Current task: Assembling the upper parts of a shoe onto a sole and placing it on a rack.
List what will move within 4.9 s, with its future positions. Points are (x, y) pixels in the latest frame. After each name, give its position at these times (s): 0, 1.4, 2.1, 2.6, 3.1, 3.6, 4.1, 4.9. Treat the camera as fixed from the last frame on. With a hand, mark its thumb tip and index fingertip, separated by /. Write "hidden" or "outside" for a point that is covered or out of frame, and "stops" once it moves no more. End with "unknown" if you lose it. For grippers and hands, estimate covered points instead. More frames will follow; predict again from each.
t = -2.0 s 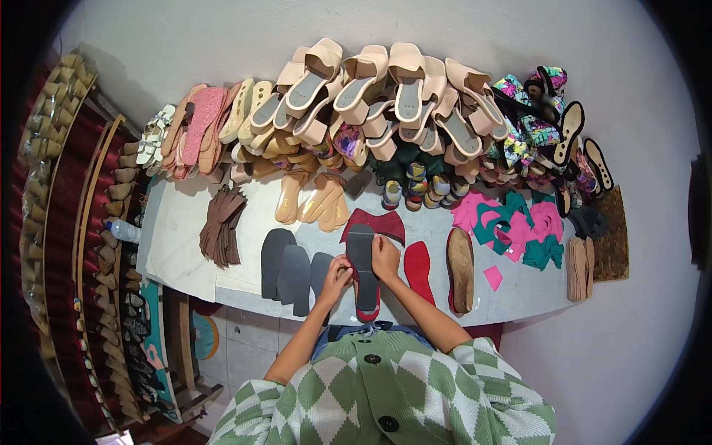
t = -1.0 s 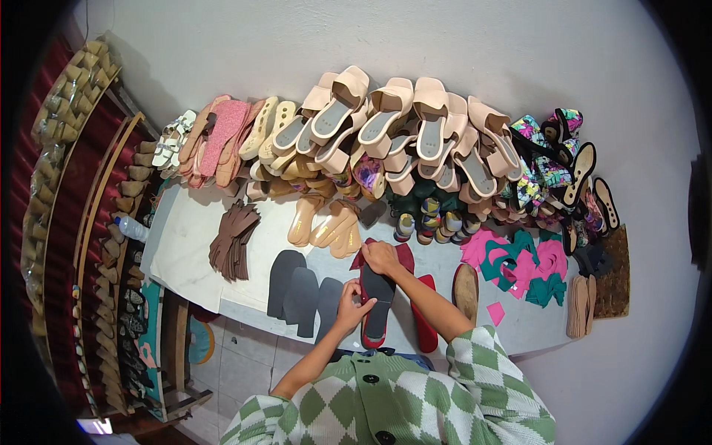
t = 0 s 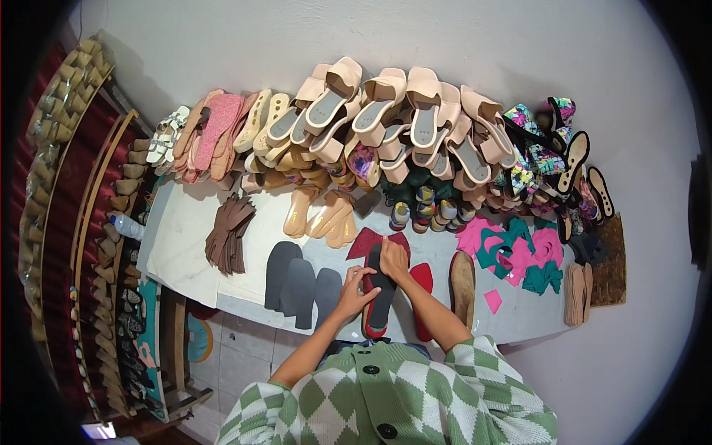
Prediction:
left hand: (379, 291)/(374, 273) (378, 298)/(366, 271) (373, 310)/(365, 270) (376, 313)/(363, 271) (377, 313)/(360, 272) (374, 314)/(357, 274) (378, 313)/(361, 272) (377, 309)/(359, 270)
right hand: (385, 238)/(384, 249) (383, 254)/(383, 258) (389, 264)/(385, 270) (387, 263)/(382, 270) (385, 265)/(382, 271) (388, 306)/(391, 307) (390, 305)/(395, 307) (383, 311)/(390, 298)

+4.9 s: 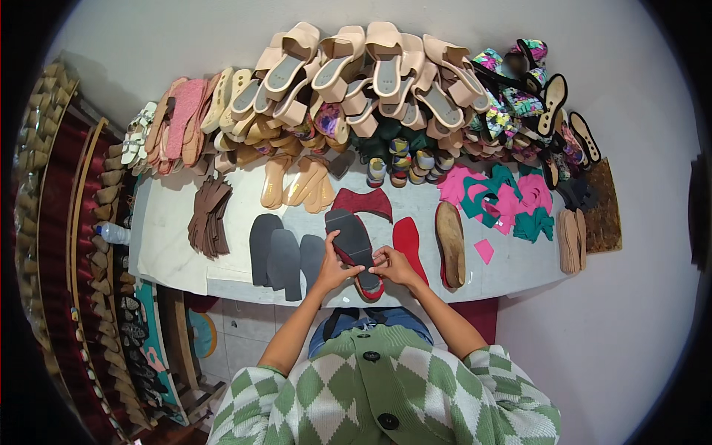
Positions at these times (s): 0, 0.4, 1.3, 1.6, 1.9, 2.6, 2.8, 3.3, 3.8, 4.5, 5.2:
red slide sandal: (352, 263) (351, 266) (348, 250) (349, 244) (349, 235) stops
dark grey outsole: (353, 247) (351, 249) (348, 235) (346, 231) (347, 221) (351, 215) stops
multicolored block heel: (444, 162) (444, 162) (444, 162) (444, 162) (443, 165) (415, 225) (404, 252) (403, 244) (394, 243) stops
left hand: (363, 270)/(339, 233) (362, 271)/(334, 238) (359, 252)/(328, 228) (358, 245)/(325, 223) (360, 236)/(325, 217) (364, 230)/(331, 211) stops
right hand: (370, 273)/(376, 259) (364, 279)/(368, 264) (374, 258)/(369, 245) (395, 222)/(392, 215) (442, 170)/(451, 159) (424, 229)/(421, 223) (414, 243)/(404, 245) (406, 244)/(399, 249) (396, 243)/(399, 239) (392, 246)/(397, 240) (390, 245)/(394, 242)

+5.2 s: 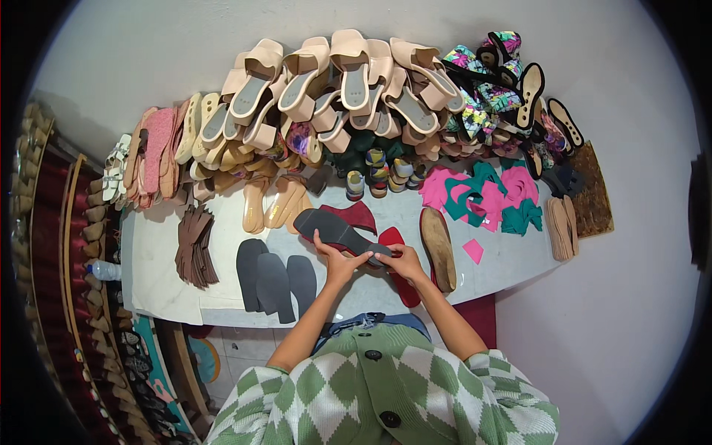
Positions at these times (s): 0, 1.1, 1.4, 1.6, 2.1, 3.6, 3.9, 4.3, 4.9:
left hand: (368, 251)/(315, 232) (366, 257)/(317, 236) (367, 257)/(317, 236) (366, 258)/(317, 237) (361, 264)/(320, 243) (362, 262)/(319, 241) (336, 259)/(305, 240) (298, 250)/(308, 212) (312, 241)/(323, 214)
right hand: (377, 257)/(381, 253) (376, 249)/(372, 250) (378, 238)/(377, 246) (377, 235)/(378, 245) (379, 243)/(379, 252) (375, 241)/(376, 249) (373, 240)/(371, 246) (374, 283)/(386, 246) (364, 275)/(379, 255)

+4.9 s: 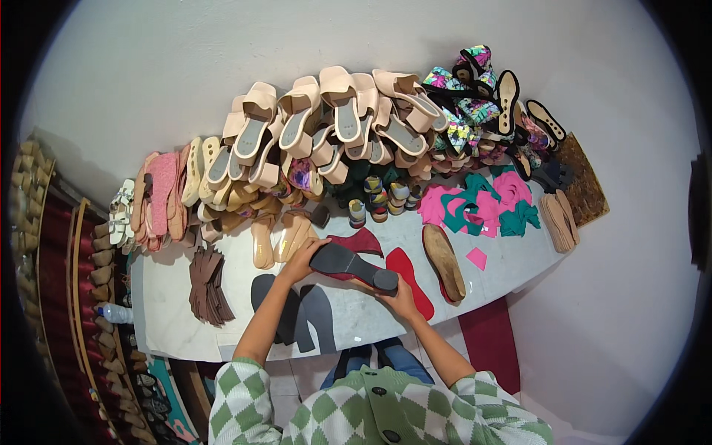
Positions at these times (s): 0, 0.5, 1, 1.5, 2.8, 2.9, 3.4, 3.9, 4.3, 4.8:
red slide sandal: (348, 275) (348, 311) (356, 318) (353, 312) (356, 310) (356, 312) (356, 315) (357, 314) (355, 313) (351, 312)
dark grey outsole: (347, 264) (344, 300) hidden hidden hidden hidden hidden hidden hidden hidden
multicolored block heel: (385, 281) (388, 299) (399, 311) hidden hidden hidden hidden hidden hidden hidden
wooden shoe last: (367, 287) (369, 317) (376, 327) (374, 310) (373, 305) (374, 306) (370, 308) (370, 317) (368, 309) (367, 304)
left hand: (322, 267)/(330, 240) (321, 319)/(325, 288) (328, 319)/(329, 314) (328, 305)/(329, 313) (325, 307)/(315, 301) (325, 304)/(317, 295) (351, 304)/(353, 290) (352, 310)/(355, 299) (348, 305)/(349, 293) (319, 328)/(312, 308)
right hand: (376, 293)/(387, 272) (388, 326)/(400, 285) (404, 324)/(405, 304) (403, 300)/(399, 314) (408, 320)/(407, 298) (411, 321)/(407, 299) (381, 323)/(376, 300) (383, 327)/(379, 306) (380, 322)/(376, 301) (380, 321)/(378, 298)

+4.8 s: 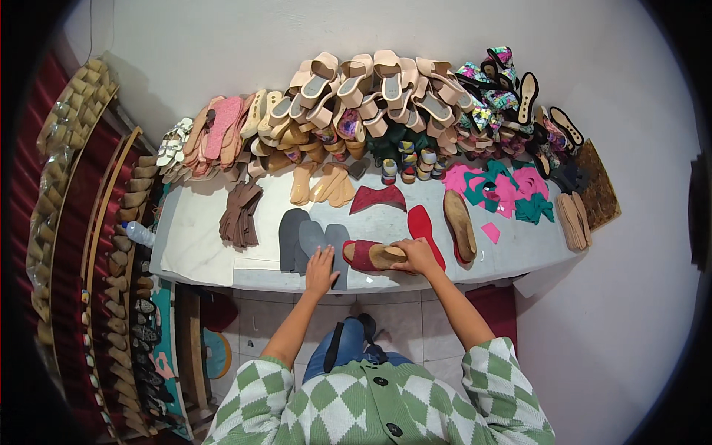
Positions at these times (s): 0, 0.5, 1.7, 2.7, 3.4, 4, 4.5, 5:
red slide sandal: (367, 256) (367, 259) (382, 261) (379, 259) (378, 260) (379, 262) (378, 265) (345, 270)
wooden shoe last: (383, 257) (385, 259) (432, 252) (421, 229) (423, 236) stops
left hand: (334, 271)/(332, 249) (348, 264)/(347, 248) (346, 251)/(346, 249) (347, 264)/(340, 252) (348, 258)/(337, 253) (350, 260)/(339, 254) (342, 258)/(335, 258) (302, 278)/(303, 277)
right hand: (392, 269)/(394, 247) (402, 274)/(392, 245) (440, 275)/(451, 252) (414, 261)/(423, 241) (414, 277)/(412, 255) (415, 278)/(414, 259) (417, 281)/(416, 267) (390, 270)/(385, 255)

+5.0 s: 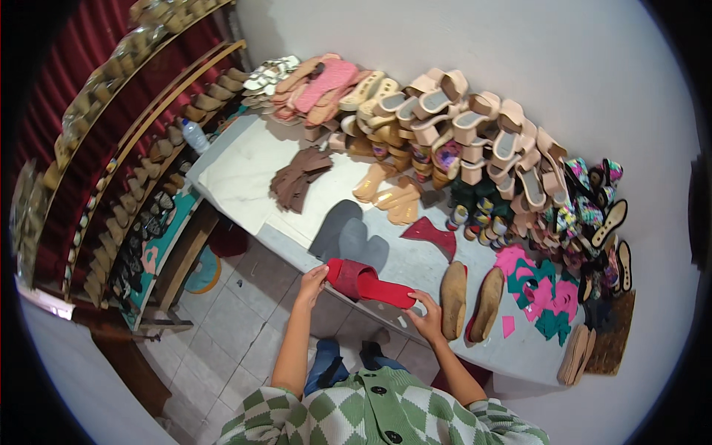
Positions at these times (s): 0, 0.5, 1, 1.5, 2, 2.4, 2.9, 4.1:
red slide sandal: (369, 286) (269, 278) (200, 259) (162, 184) (148, 138) (138, 135) stops
multicolored block heel: hidden hidden hidden hidden (163, 150) (148, 152) (150, 156) (146, 150)
left hand: (327, 268)/(328, 267) (234, 274)/(236, 272) (177, 267)/(179, 265) (142, 187)/(144, 185) (137, 133)/(137, 130) (130, 127)/(134, 120) (132, 140)/(136, 136) (130, 135)/(132, 132)
right hand: (408, 311)/(412, 295) (309, 295)/(307, 277) (229, 268)/(223, 250) (185, 197)/(183, 178) (155, 155)/(155, 138) (137, 154)/(138, 141) (134, 158)/(134, 145) (130, 151)/(129, 138)

